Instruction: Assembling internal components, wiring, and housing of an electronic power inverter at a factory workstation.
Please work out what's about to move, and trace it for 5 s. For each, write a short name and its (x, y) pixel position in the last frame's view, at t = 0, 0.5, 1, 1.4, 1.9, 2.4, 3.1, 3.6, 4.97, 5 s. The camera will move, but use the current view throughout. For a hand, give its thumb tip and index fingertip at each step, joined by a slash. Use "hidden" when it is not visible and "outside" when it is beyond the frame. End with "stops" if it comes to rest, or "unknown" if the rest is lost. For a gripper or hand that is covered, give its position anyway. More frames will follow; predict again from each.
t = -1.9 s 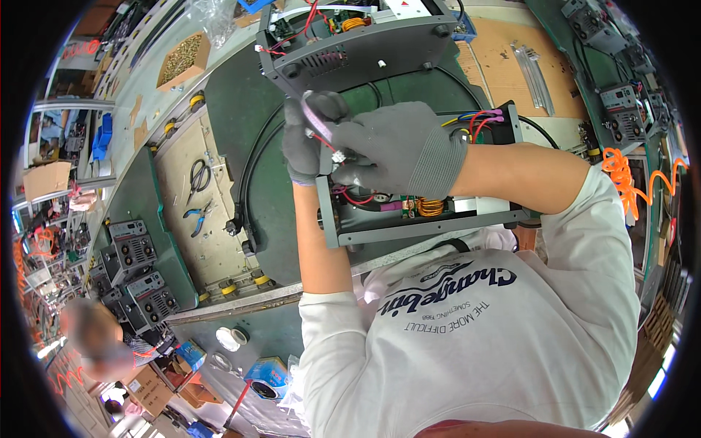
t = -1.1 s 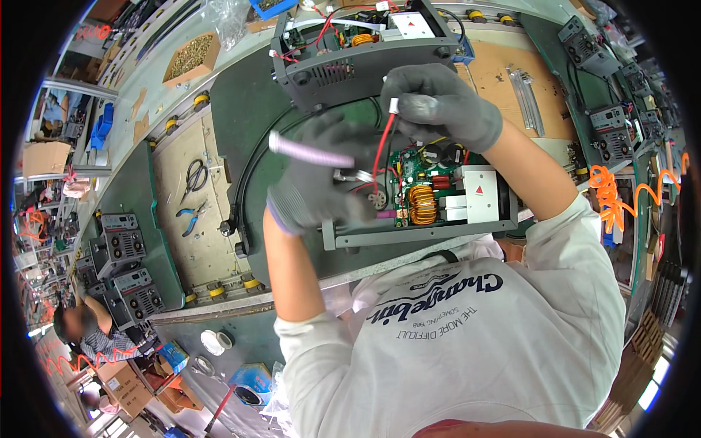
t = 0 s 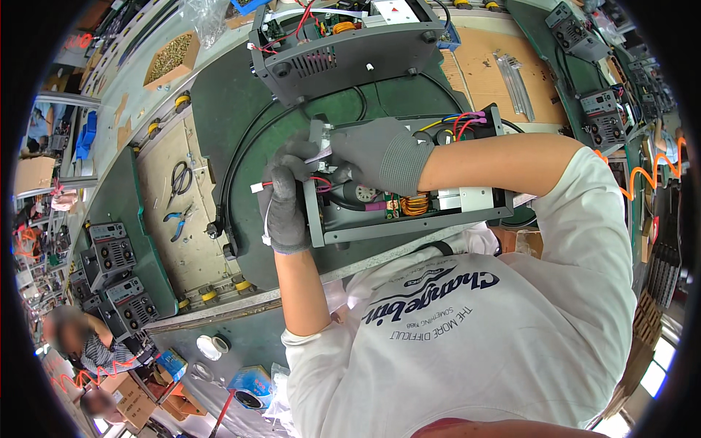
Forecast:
pale ribbon cable with white connector: (271, 203) (268, 204) (270, 203) (281, 209) (285, 204) (292, 220) (314, 179) (318, 181) (302, 187) (302, 190)
red wire with white connector: (279, 182) (273, 181) (276, 180) (289, 185) (313, 174) (329, 164) (352, 165) (351, 164) (351, 149) (351, 149)
left hand: (272, 180)/(304, 180) (266, 175)/(303, 177) (272, 177)/(310, 170) (291, 179)/(313, 141) (328, 173)/(316, 148) (333, 176)/(304, 160) (289, 164)/(290, 143) (302, 159)/(296, 137) (310, 159)/(308, 127) (309, 160)/(307, 128)
right hand: (353, 169)/(347, 159) (355, 170)/(347, 163) (345, 172)/(346, 160) (341, 187)/(346, 172) (340, 189)/(333, 174) (344, 169)/(335, 155) (345, 136)/(343, 132) (349, 132)/(353, 130) (334, 111)/(332, 104) (337, 114)/(336, 107)

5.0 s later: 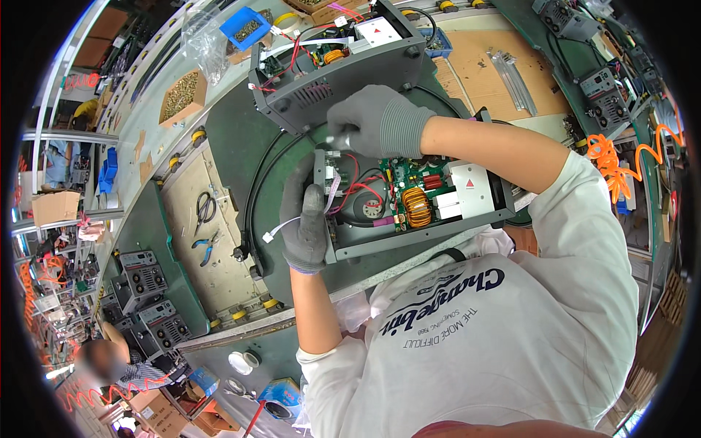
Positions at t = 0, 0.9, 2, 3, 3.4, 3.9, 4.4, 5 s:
open gray inverter chassis: (412, 195) (410, 193) (430, 191) (406, 192) (404, 190) (410, 183) stops
pale ribbon cable with white connector: (312, 214) (303, 218) (408, 149) hidden hidden hidden hidden hidden
left hand: (313, 188)/(311, 157) (319, 190)/(307, 159) (405, 167)/(397, 156) (367, 204)/(362, 200) (368, 207)/(365, 204) (377, 201)/(369, 199) (374, 202)/(368, 200) (368, 217)/(359, 215)
right hand: (336, 141)/(335, 134) (342, 153)/(343, 150) (422, 147)/(411, 132) (410, 194)/(401, 186) (412, 191)/(400, 180) (454, 229)/(444, 216) stops

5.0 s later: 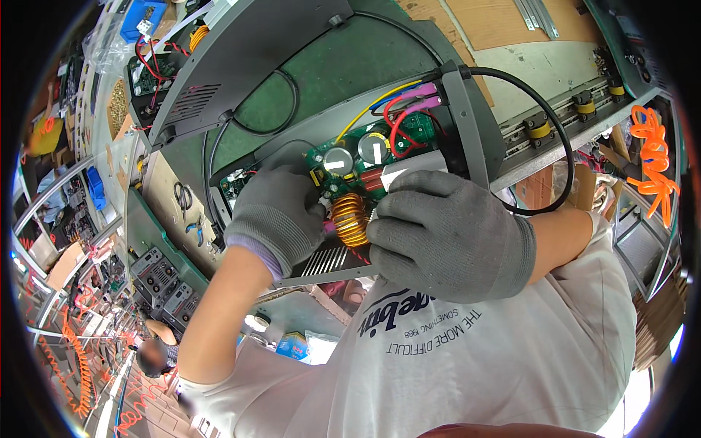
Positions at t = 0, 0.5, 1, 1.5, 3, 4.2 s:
open gray inverter chassis: (350, 178) (350, 175) (353, 172) (351, 176) (346, 201) (349, 215)
left hand: (313, 211)/(304, 207) (312, 204)/(306, 199) (316, 196)/(304, 199) (321, 193)/(308, 188) (254, 230)/(238, 212) (288, 275)/(262, 243)
right hand: (400, 261)/(387, 245) (409, 265)/(388, 247) (404, 264)/(392, 245) (408, 260)/(392, 241) (282, 193)/(287, 172) (222, 130)/(228, 97)

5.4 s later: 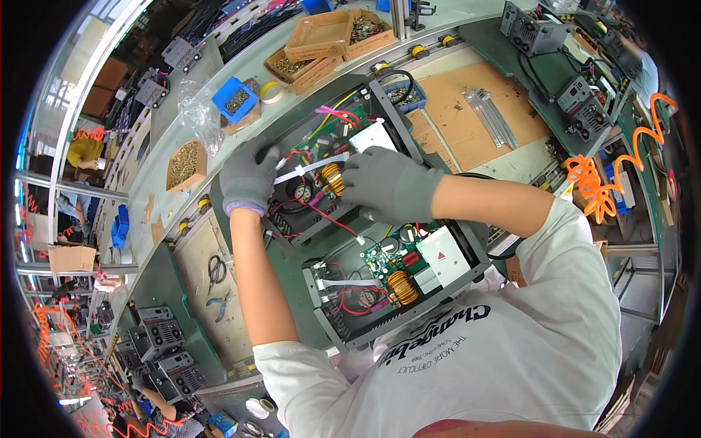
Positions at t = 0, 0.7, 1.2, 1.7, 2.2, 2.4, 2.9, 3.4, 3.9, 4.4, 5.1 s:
open gray inverter chassis: (334, 164) (341, 176) (343, 180) (343, 180) (340, 177) (338, 178) (340, 178) (342, 179) (348, 177) (334, 186) (335, 176)
pale ribbon cable with white connector: (310, 168) (310, 168) (310, 168) (310, 168) (310, 168) (310, 168) hidden hidden hidden (240, 263) (249, 229)
left hand: (275, 147)/(268, 140) (280, 158)/(274, 151) (345, 125)/(337, 120) (336, 127)/(335, 121) (311, 133)/(303, 135) (311, 133)/(306, 135) (314, 131)/(308, 133) (313, 131)/(312, 133) (310, 183)/(310, 156) (276, 229)/(282, 222) (200, 222)/(221, 180)
right hand: (370, 205)/(361, 199) (366, 114)/(356, 107) (358, 126)/(357, 119) (357, 126)/(348, 115) (375, 128)/(377, 123) (375, 128)/(375, 124) (381, 129)/(380, 125) (379, 125)/(378, 120) (366, 129)/(357, 123) (325, 191)/(309, 188) (310, 198)/(309, 191)

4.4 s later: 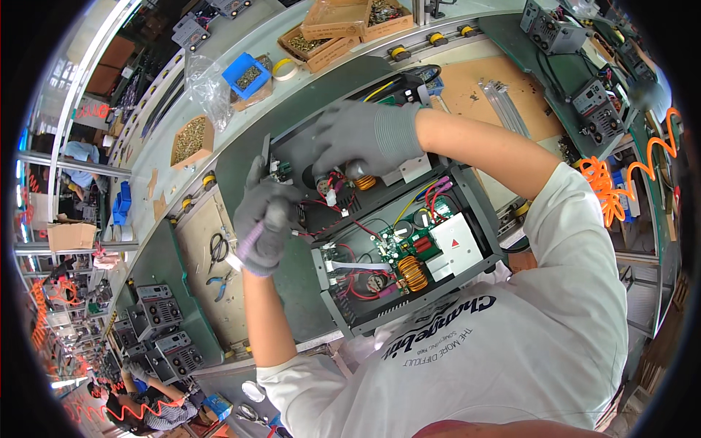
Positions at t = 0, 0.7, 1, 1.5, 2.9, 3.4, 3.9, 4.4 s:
pale ribbon cable with white connector: (251, 239) (259, 203) (261, 203) (264, 202) (264, 206) (260, 230) (250, 236) (266, 230)
left hand: (288, 205)/(294, 198) (207, 196)/(231, 154) (205, 198)/(229, 154) (205, 196)/(227, 155) (212, 193)/(236, 156) (270, 204)/(274, 183) (264, 214)/(249, 204) (250, 219)/(248, 207)
right hand: (340, 169)/(324, 165) (322, 176)/(322, 169) (316, 177)/(317, 174) (316, 176)/(318, 173) (319, 182)/(317, 181) (322, 205)/(308, 197) (312, 180)/(310, 175) (310, 187)/(303, 179)

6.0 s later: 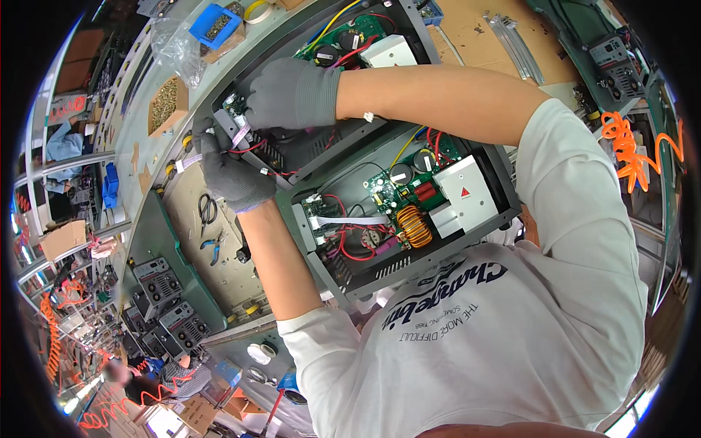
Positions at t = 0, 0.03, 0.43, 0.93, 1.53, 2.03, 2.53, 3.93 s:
pale ribbon cable with white connector: (214, 151) (213, 150) (226, 164) (288, 187) (219, 195) (221, 185) (220, 176) (215, 176)
left hand: (199, 136)/(208, 112) (197, 134)/(208, 110) (216, 141)/(217, 126) (288, 132)/(282, 127) (251, 142)/(245, 125) (206, 150)/(210, 116) (212, 138)/(228, 101) (206, 138)/(220, 105)
right hand: (268, 114)/(266, 109) (268, 113)/(267, 108) (289, 142)/(277, 127) (295, 148)/(287, 122) (270, 150)/(260, 128) (272, 119)/(257, 112) (267, 105)/(257, 95) (262, 111)/(251, 105)

